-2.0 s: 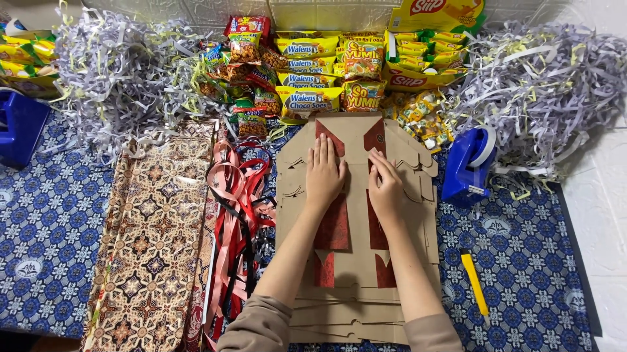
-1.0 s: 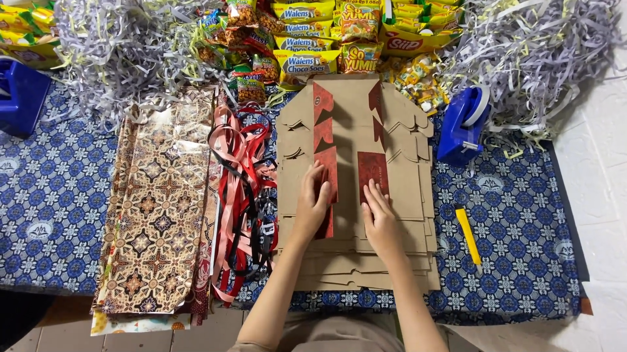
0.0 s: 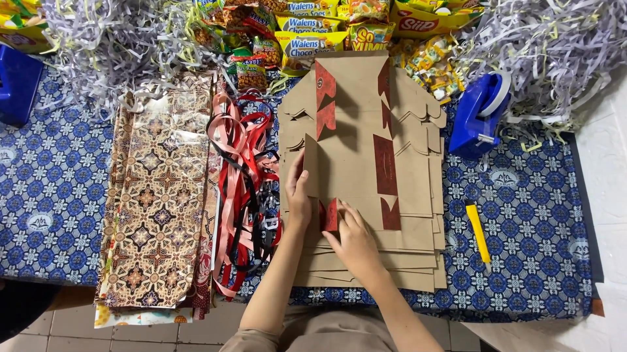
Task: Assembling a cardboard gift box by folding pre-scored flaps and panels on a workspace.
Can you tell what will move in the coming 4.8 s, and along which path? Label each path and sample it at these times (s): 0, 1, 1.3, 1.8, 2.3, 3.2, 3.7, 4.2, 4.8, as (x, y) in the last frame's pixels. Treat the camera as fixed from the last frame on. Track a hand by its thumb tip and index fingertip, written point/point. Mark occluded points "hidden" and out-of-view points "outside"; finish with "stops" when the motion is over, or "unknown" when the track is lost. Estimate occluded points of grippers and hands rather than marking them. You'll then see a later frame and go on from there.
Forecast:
brown and red cardboard gift box: (356, 149) (360, 147) (359, 145) (360, 143) (360, 142) stops
left hand: (304, 171)/(302, 149) (315, 174)/(314, 154) (317, 176)/(317, 155) (319, 177)/(320, 154) (322, 177)/(324, 154) (332, 176)/(326, 148) (325, 174)/(325, 150) (324, 175)/(333, 158) (324, 175)/(332, 157)
right hand: (322, 233)/(336, 217) (324, 208)/(324, 202) (324, 206)/(326, 197) (325, 202)/(326, 192) (326, 197)/(328, 187) (397, 169)/(411, 150) (394, 169)/(393, 160) (410, 185)/(398, 166) (401, 183)/(420, 176)

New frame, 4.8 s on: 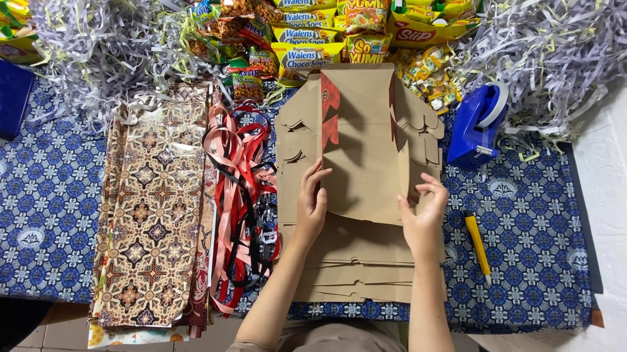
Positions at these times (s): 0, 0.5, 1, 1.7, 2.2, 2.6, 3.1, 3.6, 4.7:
right hand: (400, 197)/(420, 190) (422, 202)/(461, 194) (413, 202)/(415, 209) (430, 216)/(437, 218) (432, 200)/(439, 200) (429, 197)/(439, 182) (421, 192)/(428, 185) (411, 176)/(422, 172) (421, 180)/(419, 176)

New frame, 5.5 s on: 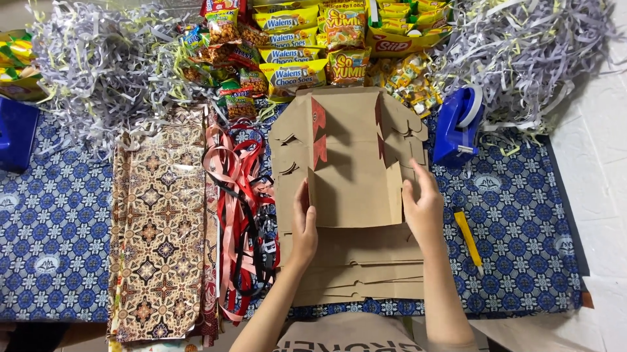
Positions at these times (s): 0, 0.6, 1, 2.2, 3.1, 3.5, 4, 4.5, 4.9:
left hand: (311, 207)/(302, 182) (310, 207)/(305, 182) (309, 205)/(308, 180) (311, 205)/(310, 180) (311, 205)/(309, 180) (314, 205)/(314, 180) stops
right hand: (408, 181)/(413, 158) (324, 150)/(326, 143) (321, 178)/(321, 161) (315, 190)/(319, 183) (317, 200)/(315, 197) (322, 204)/(314, 194) (386, 180)/(410, 145) (406, 181)/(401, 151) (406, 180)/(395, 151)

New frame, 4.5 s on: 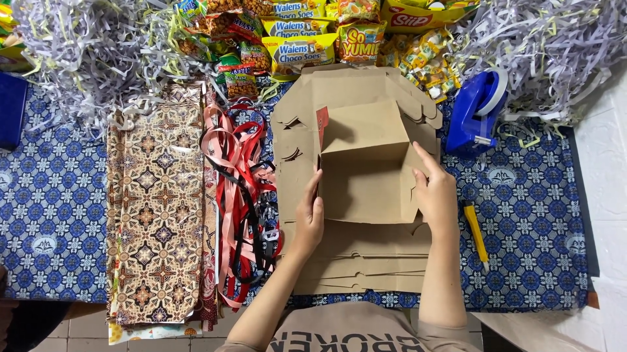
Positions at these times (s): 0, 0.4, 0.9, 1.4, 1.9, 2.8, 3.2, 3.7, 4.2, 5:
brown and red cardboard gift box: (364, 162) (363, 162) (364, 163) (366, 163) (368, 163) (365, 163) (365, 163) (365, 165) (355, 154) (349, 152)
left hand: (318, 197)/(321, 171) (319, 198)/(321, 172) (318, 197)/(321, 171) (318, 197)/(321, 171) (322, 195)/(315, 166) (324, 159)/(316, 138) (322, 158)/(314, 135) (315, 192)/(310, 166) (312, 184)/(307, 159) (308, 179)/(305, 155)
right hand: (417, 174)/(414, 142) (418, 174)/(408, 143) (412, 175)/(406, 150) (414, 160)/(412, 149) (414, 166)/(424, 140) (403, 160)/(414, 137) (405, 159)/(416, 133) (425, 186)/(424, 165) (405, 177)/(406, 160) (400, 173)/(401, 157)

